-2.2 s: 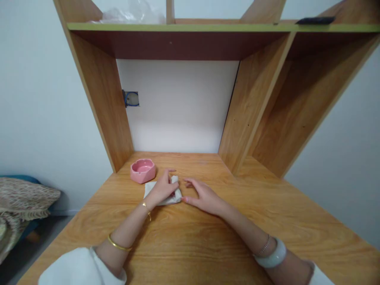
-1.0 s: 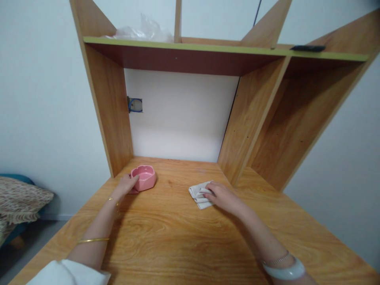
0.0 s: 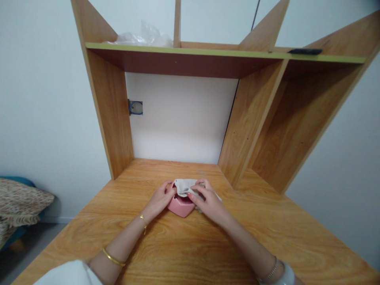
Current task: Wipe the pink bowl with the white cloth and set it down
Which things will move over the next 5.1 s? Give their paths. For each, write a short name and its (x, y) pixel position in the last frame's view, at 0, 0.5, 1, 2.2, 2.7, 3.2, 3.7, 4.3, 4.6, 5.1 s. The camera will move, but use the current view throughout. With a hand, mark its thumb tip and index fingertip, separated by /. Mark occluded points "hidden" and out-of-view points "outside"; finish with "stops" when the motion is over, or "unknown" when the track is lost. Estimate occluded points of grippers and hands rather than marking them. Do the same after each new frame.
pink bowl: (182, 203) (187, 197) (192, 185) (188, 194) (188, 198) (191, 186) (189, 194) (187, 196) (187, 196) (188, 189)
white cloth: (188, 188) (197, 203) (200, 196) (199, 200) (199, 206) (201, 201) (201, 202) (199, 207) (199, 207) (199, 203)
left hand: (177, 189)/(178, 185) (187, 199)/(188, 183) (193, 203)/(181, 177) (191, 209)/(184, 182) (190, 207)/(182, 179) (195, 207)/(180, 176) (191, 208)/(182, 179) (189, 206)/(181, 178) (187, 205)/(181, 179) (187, 198)/(176, 174)
right hand: (191, 193)/(188, 193) (194, 199)/(197, 181) (200, 188)/(204, 176) (198, 189)/(205, 169) (198, 192)/(200, 174) (199, 186)/(206, 174) (199, 187)/(210, 172) (198, 193)/(200, 175) (198, 194)/(199, 176) (200, 189)/(203, 174)

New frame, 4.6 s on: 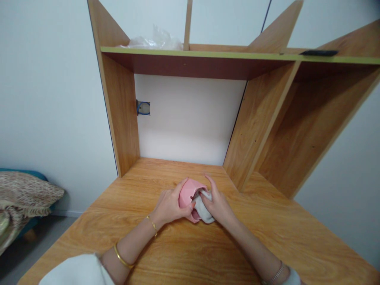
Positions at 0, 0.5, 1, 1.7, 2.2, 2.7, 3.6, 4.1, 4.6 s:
pink bowl: (192, 196) (193, 189) (195, 186) (193, 201) (194, 188) (194, 188) (191, 198) (192, 196) (195, 198)
right hand: (203, 195)/(204, 177) (206, 190)/(208, 175) (202, 189)/(207, 176) (202, 196)/(202, 177) (208, 189)/(211, 174) (204, 191)/(211, 175) (201, 195)/(205, 175) (198, 199)/(205, 176) (203, 193)/(210, 174)

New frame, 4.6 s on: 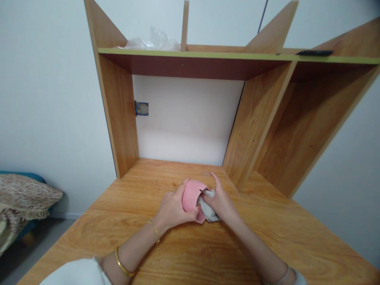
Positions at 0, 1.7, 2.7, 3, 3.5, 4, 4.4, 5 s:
pink bowl: (194, 198) (194, 195) (193, 201) (192, 200) (198, 185) (195, 190) (185, 189) (170, 179)
white cloth: (209, 208) (208, 213) (207, 217) (207, 216) (204, 211) (206, 211) (203, 204) (199, 208)
left hand: (197, 209)/(189, 180) (197, 209)/(189, 180) (194, 209)/(190, 184) (193, 204)/(188, 182) (199, 206)/(184, 175) (194, 206)/(186, 179) (184, 187)/(179, 184) (164, 177)/(165, 185)
right hand: (202, 193)/(209, 174) (203, 191)/(213, 174) (202, 198)/(202, 178) (202, 198)/(203, 178) (206, 190)/(208, 176) (206, 190)/(215, 173) (206, 187)/(215, 172) (203, 188)/(199, 189)

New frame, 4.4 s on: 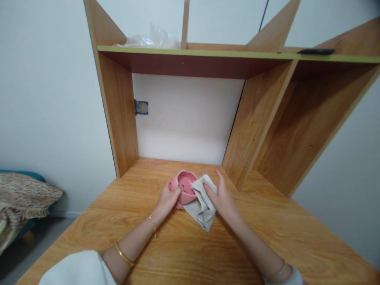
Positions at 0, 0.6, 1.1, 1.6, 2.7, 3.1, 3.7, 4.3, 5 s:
pink bowl: (185, 188) (170, 178) (175, 176) (189, 183) (217, 185) (223, 185) stops
white cloth: (202, 203) (198, 207) (193, 219) (191, 227) stops
left hand: (184, 186)/(179, 183) (164, 176)/(165, 184) (167, 176)/(170, 184) (184, 184)/(181, 187) (182, 191)/(181, 196) (179, 192)/(177, 198) (178, 199)/(177, 204) stops
right hand: (206, 186)/(215, 171) (203, 187)/(199, 189) (193, 197)/(188, 202) (203, 185)/(203, 181) (227, 186)/(222, 180) (233, 184)/(228, 181) (208, 188)/(204, 180) (200, 204)/(197, 192) (200, 204)/(196, 193)

